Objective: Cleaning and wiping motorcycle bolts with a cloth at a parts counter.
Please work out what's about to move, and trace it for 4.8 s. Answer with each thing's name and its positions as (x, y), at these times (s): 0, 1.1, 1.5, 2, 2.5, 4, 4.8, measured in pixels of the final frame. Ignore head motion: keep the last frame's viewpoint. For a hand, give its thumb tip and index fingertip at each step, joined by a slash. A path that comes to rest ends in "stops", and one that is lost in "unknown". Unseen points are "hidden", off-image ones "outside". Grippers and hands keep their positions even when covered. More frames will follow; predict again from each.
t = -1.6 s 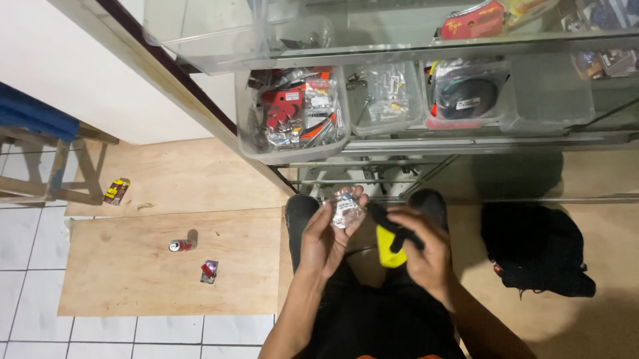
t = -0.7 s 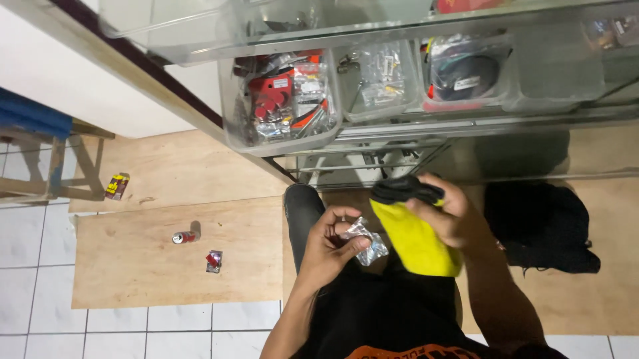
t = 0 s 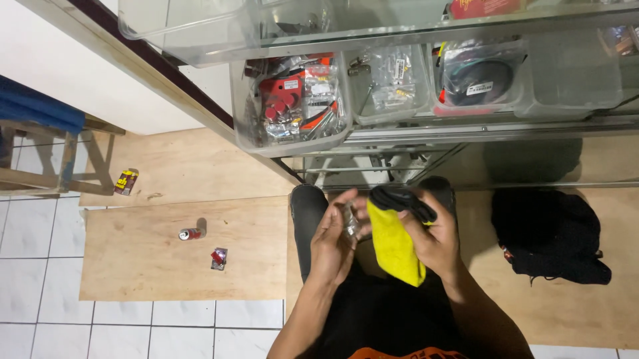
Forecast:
yellow and black cloth: (397, 232) (415, 222) (408, 232) (405, 235) (404, 233) (409, 227) (417, 221)
small clear packet of bolts: (348, 221) (333, 217) (344, 201) (380, 82) hidden hidden hidden
left hand: (334, 208)/(353, 194) (311, 211)/(335, 191) (358, 204)/(355, 170) (400, 87)/(388, 71) (379, 74)/(379, 63) (309, 106)/(312, 98) (327, 92)/(322, 89)
right hand: (401, 212)/(400, 195) (418, 210)/(412, 195) (415, 225)/(409, 212) (411, 226)/(409, 212) (409, 226)/(407, 211) (415, 218)/(417, 212) (423, 211)/(423, 205)

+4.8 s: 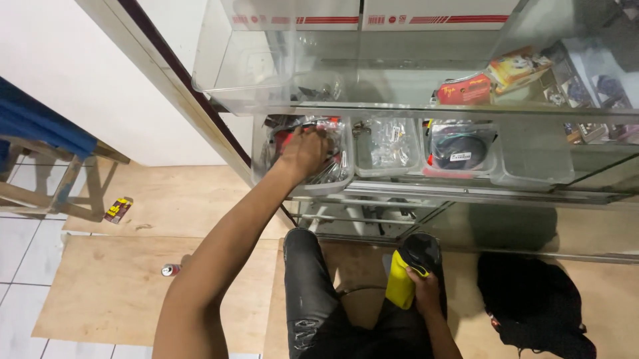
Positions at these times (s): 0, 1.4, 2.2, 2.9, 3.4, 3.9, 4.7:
yellow and black cloth: (402, 278) (392, 290) (375, 309) (409, 277) (402, 307) (392, 305) (403, 315)
long silver bolt: hidden (369, 268) (364, 279) (390, 317) (356, 295) (359, 287) (359, 275)
left hand: (326, 154)/(323, 150) (355, 275)/(348, 276) (360, 297)/(369, 296) (374, 321)/(380, 340) (344, 299)/(352, 319) (347, 295)/(353, 314) (356, 287)/(360, 289)
right hand: (409, 269)/(408, 264) (411, 270)/(399, 259) (390, 332)/(378, 307) (443, 292)/(436, 275) (418, 321)/(415, 302) (419, 324)/(405, 299) (411, 314)/(394, 293)

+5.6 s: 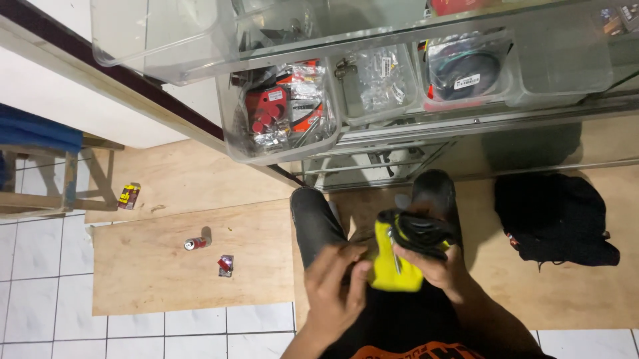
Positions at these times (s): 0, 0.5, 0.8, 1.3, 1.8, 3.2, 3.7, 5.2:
yellow and black cloth: (404, 249) (399, 259) (439, 211) (407, 200) (407, 204) (401, 221) (383, 245) (393, 234)
long silver bolt: (393, 251) (366, 260) (319, 219) (355, 239) (359, 235) (363, 240) (367, 249) hidden
left hand: (374, 260)/(367, 250) (369, 261)/(363, 251) (303, 232)/(306, 237) (335, 246)/(339, 252) (341, 246)/(342, 253) (350, 261)/(348, 260) (359, 263)/(362, 279) (356, 273)/(348, 295)
right hand: (395, 250)/(404, 218) (388, 265)/(385, 222) (424, 219)/(448, 196) (388, 220)/(389, 207) (399, 232)/(397, 214) (406, 224)/(408, 201) (383, 234)/(384, 216) (392, 258)/(395, 248)

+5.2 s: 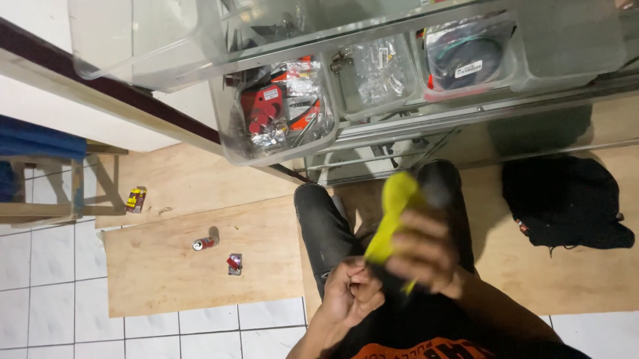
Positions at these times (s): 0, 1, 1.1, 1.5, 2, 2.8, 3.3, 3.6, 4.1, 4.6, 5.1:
yellow and black cloth: (393, 227) (390, 266) (395, 239) (367, 283) (378, 281) (387, 265) (404, 229) (380, 233) (376, 260) (404, 257) (396, 230)
long silver bolt: hidden (354, 265) (352, 264) (343, 261) (348, 248) (362, 242) (380, 240) (375, 230) (367, 216) (360, 220) (361, 221)
left hand: (358, 267)/(351, 289) (356, 253)/(358, 250) (353, 254)/(355, 252) (347, 258)/(346, 254) (343, 256)/(351, 257) (350, 243)/(362, 268) (372, 249)/(372, 254) (353, 240)/(361, 255) (356, 245)/(374, 252) (347, 237)/(356, 260) (336, 228)/(350, 251)
right hand: (393, 252)/(396, 242) (385, 244)/(389, 227) (393, 231)/(395, 215) (388, 315)/(375, 287) (396, 308)/(387, 278) (406, 271)/(397, 250) (389, 224)/(399, 200) (382, 258)/(381, 243) (387, 264)/(385, 247) (411, 255)/(404, 233) (412, 225)/(415, 196)

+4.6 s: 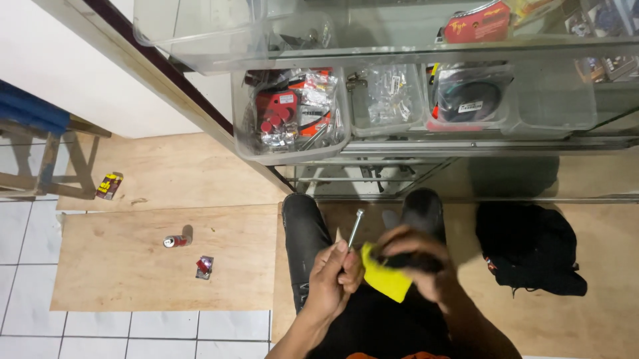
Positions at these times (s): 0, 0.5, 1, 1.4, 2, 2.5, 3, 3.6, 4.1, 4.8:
yellow and black cloth: (392, 269) (386, 243) (385, 241) (409, 232) (386, 229) (377, 235) (380, 261) (371, 266) (373, 267) (384, 264)
long silver bolt: (354, 228) (356, 230) (364, 251) (377, 236) (377, 242) (374, 236) (348, 253) (354, 225) hidden hidden
left hand: (341, 243)/(347, 267) (331, 234)/(342, 258) (352, 244)/(360, 259) (372, 253)/(376, 269) (364, 253)/(367, 279) (372, 254)/(363, 261) (353, 253)/(350, 249) (336, 223)/(336, 221) (354, 83)/(356, 77) (355, 84)/(351, 79)
right hand: (399, 268)/(395, 245) (402, 240)/(406, 213) (391, 261)/(396, 240) (405, 237)/(408, 224) (397, 247)/(401, 216) (377, 248)/(376, 238) (368, 270)/(368, 244) (376, 270)/(377, 248) (371, 264)/(379, 246) (377, 260)/(383, 245)

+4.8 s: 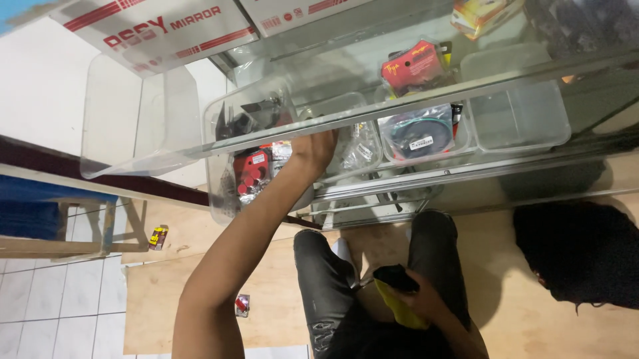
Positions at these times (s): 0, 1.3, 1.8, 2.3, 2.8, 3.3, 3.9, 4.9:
yellow and black cloth: (400, 295) (420, 282) (425, 279) (368, 290) (351, 299) (332, 305) (360, 267) (343, 310)
long silver bolt: hidden hidden (251, 185) (336, 283) hidden hidden (338, 300) (296, 299)
left hand: (332, 126)/(329, 122) (289, 164)/(288, 160) (251, 194)/(255, 185) (331, 310)/(339, 300) (336, 319)/(344, 318) (336, 321)/(347, 320) (332, 312)/(340, 322) (305, 301)/(313, 305)
right hand: (392, 292)/(400, 274) (414, 273)/(423, 262) (419, 269)/(439, 257) (367, 324)/(360, 306) (349, 321)/(341, 307) (327, 329)/(330, 309) (360, 277)/(359, 263) (331, 310)/(334, 285)

